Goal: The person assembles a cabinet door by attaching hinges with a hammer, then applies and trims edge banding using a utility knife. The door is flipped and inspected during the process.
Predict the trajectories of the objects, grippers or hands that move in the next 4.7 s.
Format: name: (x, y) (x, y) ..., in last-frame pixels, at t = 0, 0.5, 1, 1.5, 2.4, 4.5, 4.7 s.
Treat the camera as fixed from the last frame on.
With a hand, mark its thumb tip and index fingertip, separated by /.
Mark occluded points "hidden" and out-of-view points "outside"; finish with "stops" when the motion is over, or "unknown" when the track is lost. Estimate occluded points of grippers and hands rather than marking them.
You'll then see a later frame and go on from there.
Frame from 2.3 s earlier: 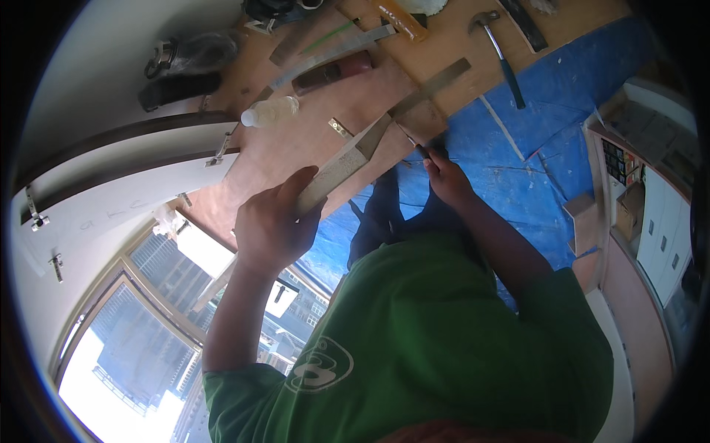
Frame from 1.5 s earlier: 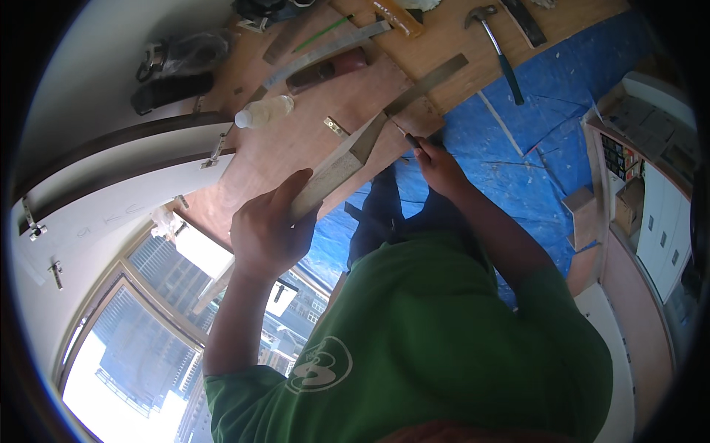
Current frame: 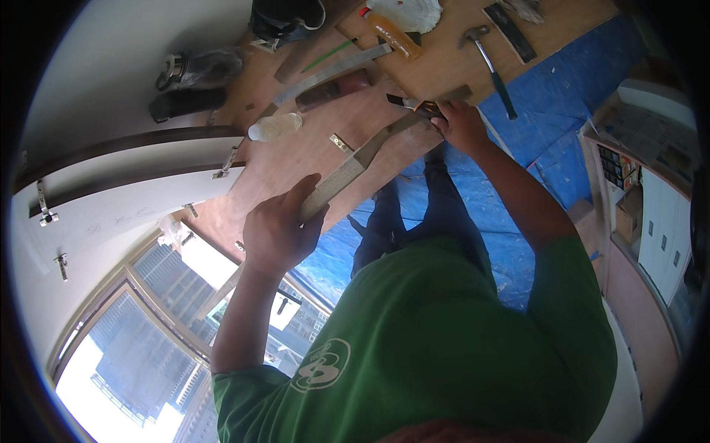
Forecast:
wood-grain and white cabinet door with hinges: (302, 210) (300, 218) (297, 217) (276, 242) (227, 279) (196, 313) (217, 291)
black and orange utility knife: (426, 107) (441, 71) stops
short brown edge banding strip: (435, 107) (431, 112) (464, 168) hidden hidden hidden hidden
left hand: (319, 207)/(315, 177) (321, 207)/(314, 179) (323, 204)/(310, 177) (320, 199)/(299, 180) (228, 271)/(210, 267) (202, 359)/(200, 332) (219, 319)/(221, 292)
right hand: (435, 120)/(438, 101) (431, 123)/(424, 109) (480, 185)/(480, 175) (473, 153)/(476, 128) (426, 169)/(424, 156) (235, 267)/(214, 232) (242, 271)/(217, 249)

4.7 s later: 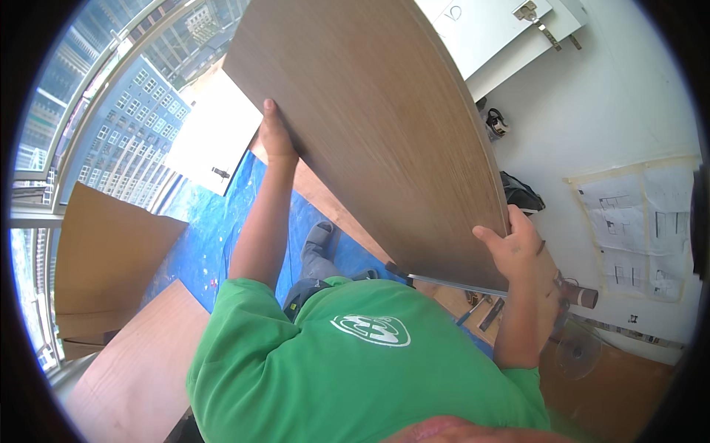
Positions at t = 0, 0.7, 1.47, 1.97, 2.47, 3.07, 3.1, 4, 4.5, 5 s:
wood-grain and white cabinet door with hinges: (377, 144) (367, 178) (414, 218) (414, 236) (413, 237) (403, 228) (402, 226) (414, 233) stops
claw hammer with green handle: (473, 309) (473, 309) (473, 309) (463, 306) (472, 310) (429, 259) (422, 253) (466, 287) (484, 301) (487, 304)
left hand: (271, 101)/(284, 102) (312, 156)/(320, 168) (376, 203)/(392, 195) (370, 192)/(407, 214) (370, 202)/(411, 213) (384, 205)/(415, 226) (383, 204)/(415, 223) (377, 230)/(401, 212) stops
right hand: (478, 230)/(493, 216) (435, 231)/(453, 222) (481, 267)/(486, 271) (447, 316)/(452, 323) (469, 312)/(461, 312) (427, 282)/(406, 284) (421, 272)/(402, 275) (463, 292)/(441, 299) (479, 306)/(454, 316) (485, 309)/(462, 315)

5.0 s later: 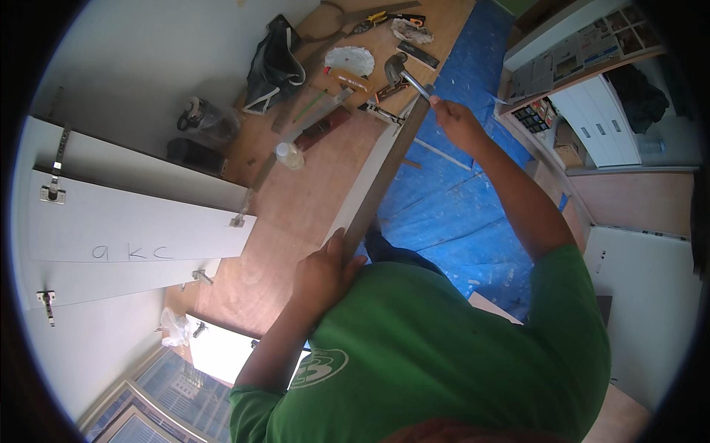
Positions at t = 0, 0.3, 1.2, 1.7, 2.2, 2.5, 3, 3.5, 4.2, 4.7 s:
wood-grain and white cabinet door with hinges: (357, 216) (356, 216) (351, 221) (353, 225) (360, 222) (346, 231) (329, 255) (319, 262) stops
claw hammer with green handle: (423, 92) (425, 88) (361, 205) (393, 155) (422, 100) (417, 92) (397, 114) (329, 238) (320, 268) (375, 170)
left hand: (362, 260)/(338, 231) (361, 260)/(338, 230) (348, 256)/(332, 224) (358, 261)/(341, 231) (363, 265)/(346, 232) (345, 277)/(330, 237) (307, 306)/(307, 267) (310, 300)/(308, 266) (318, 300)/(314, 285) (317, 300)/(313, 272)
right hand: (431, 98)/(437, 120) (434, 95)/(436, 121) (377, 211)/(386, 227) (405, 159)/(417, 178) (432, 105)/(441, 125) (425, 92)/(433, 121) (404, 114)/(420, 138) (346, 238)/(365, 250) (337, 266)/(352, 276) (387, 172)/(406, 198)

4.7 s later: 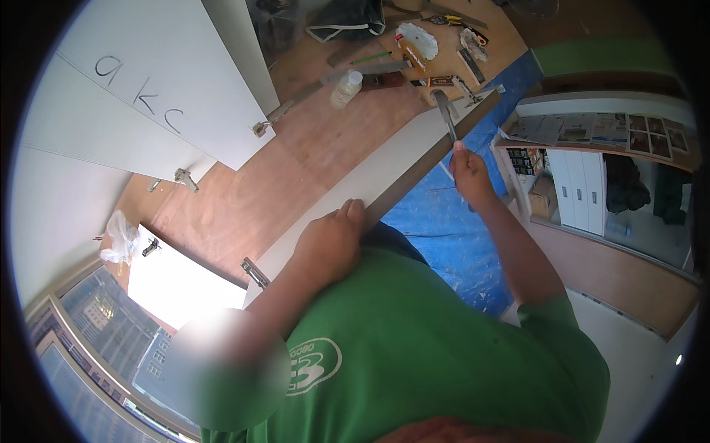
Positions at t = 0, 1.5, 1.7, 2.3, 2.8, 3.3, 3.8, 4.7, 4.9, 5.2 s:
wood-grain and white cabinet door with hinges: (368, 194) (372, 191) (365, 191) (375, 184) (374, 202) (375, 193) (395, 171) (424, 142) (424, 140) (410, 145)
claw hammer with green handle: (454, 135) (381, 199) (422, 163) (494, 98) (497, 108) (502, 111) (495, 97) (517, 76) (518, 74) (529, 106)
left hand: (348, 237)/(353, 205) (349, 232)/(350, 208) (342, 230)/(344, 205) (340, 230)/(343, 202) (341, 236)/(356, 189) (293, 286)/(292, 256) (267, 286)/(237, 274) (316, 240)/(300, 248) (316, 237)/(301, 241) (307, 252)/(293, 247)
right hand: (456, 142)/(455, 171) (386, 217)/(394, 228) (421, 180)/(427, 195) (487, 104)/(484, 123) (475, 100)/(478, 114) (488, 101)/(483, 110) (494, 87)/(482, 83) (515, 67)/(506, 65) (516, 66)/(506, 66) (523, 93)/(516, 95)

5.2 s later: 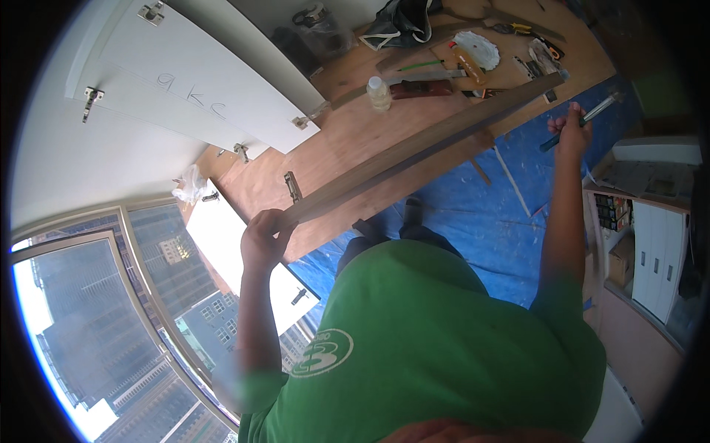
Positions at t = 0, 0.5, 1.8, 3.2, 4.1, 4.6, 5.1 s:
wood-grain and white cabinet door with hinges: (419, 150) (400, 160) (364, 182) (366, 174) (334, 188) (331, 189) (323, 193)
claw hammer with green handle: (582, 120) (513, 109) (341, 222) (520, 121) (321, 222) (305, 235) (295, 236)
left hand: (293, 225)/(282, 217) (298, 231)/(276, 208) (315, 241)/(310, 219) (309, 240)/(303, 213) (313, 234)/(310, 215) (314, 233)/(311, 212) (311, 235)/(306, 210)
right hand: (572, 102)/(568, 106) (516, 112)/(512, 133) (336, 235)/(351, 252) (519, 122)/(515, 144) (318, 241)/(331, 256) (303, 253)/(320, 261) (293, 252)/(311, 261)

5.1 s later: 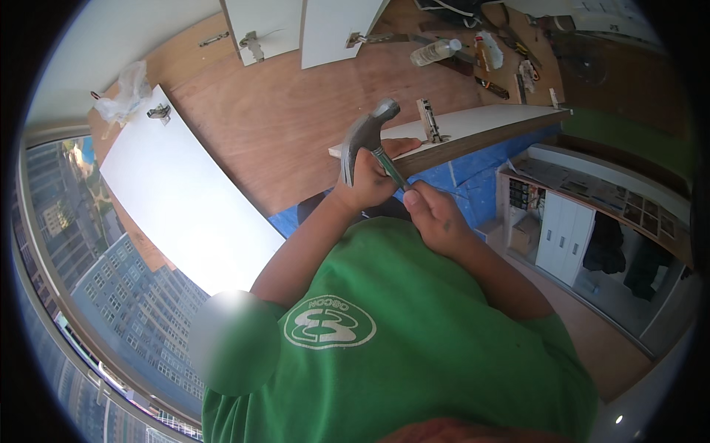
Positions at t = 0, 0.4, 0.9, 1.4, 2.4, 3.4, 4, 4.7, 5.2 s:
claw hammer with green handle: (395, 174) (389, 174) (415, 171) (498, 142) (472, 199) (453, 202) (500, 153) (465, 152) (407, 169)
right hand: (405, 194)/(409, 207) (400, 193)/(406, 208) (421, 188)/(420, 205) (496, 152)/(490, 176) (470, 211)/(464, 217) (456, 215)/(463, 233) (502, 162)/(489, 184) (465, 163)/(453, 191) (414, 178)/(416, 201)

